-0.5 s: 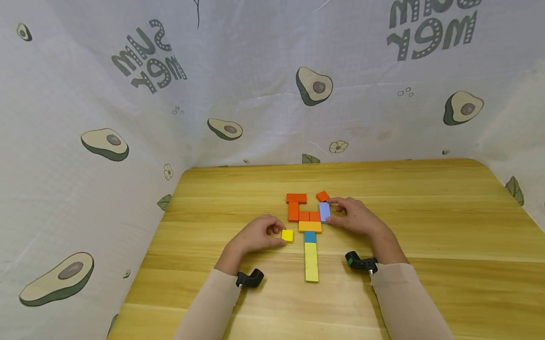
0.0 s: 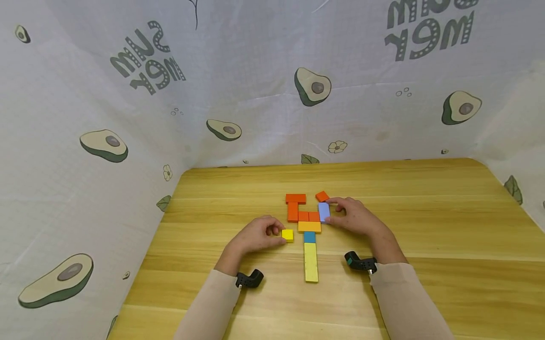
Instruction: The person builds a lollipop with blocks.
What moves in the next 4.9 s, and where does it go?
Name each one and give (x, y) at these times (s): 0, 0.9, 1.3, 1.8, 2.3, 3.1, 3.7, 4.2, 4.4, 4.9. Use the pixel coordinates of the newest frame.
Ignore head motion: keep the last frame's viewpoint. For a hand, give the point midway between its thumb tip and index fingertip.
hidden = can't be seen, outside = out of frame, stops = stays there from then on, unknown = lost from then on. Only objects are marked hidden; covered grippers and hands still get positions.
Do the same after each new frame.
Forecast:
small yellow square block: (288, 235) (306, 205) (313, 202) (315, 207) stops
small red square block: (322, 196) (322, 196) (322, 196) (322, 196) (322, 196) (323, 195) (318, 193) (317, 192) (316, 190) (305, 203)
left hand: (295, 239) (315, 208) (321, 203) (322, 206) (322, 205) (333, 195) (328, 193) (326, 192) (325, 191) (315, 203)

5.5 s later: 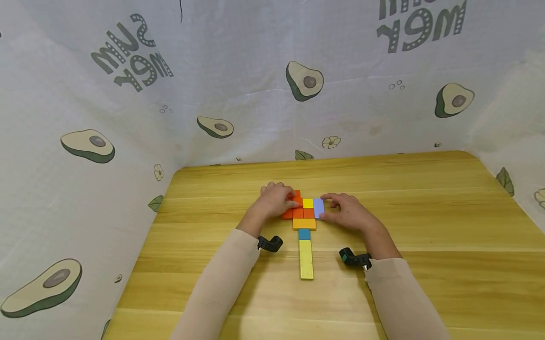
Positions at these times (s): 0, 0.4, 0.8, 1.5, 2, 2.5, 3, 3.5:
red rectangular block: (291, 194) (291, 194) (291, 194) (291, 194) (291, 194) (290, 194) (296, 193) (303, 194)
left hand: (307, 202) (309, 204) (295, 205) (294, 210) (294, 210) (290, 193) (298, 190) (305, 191)

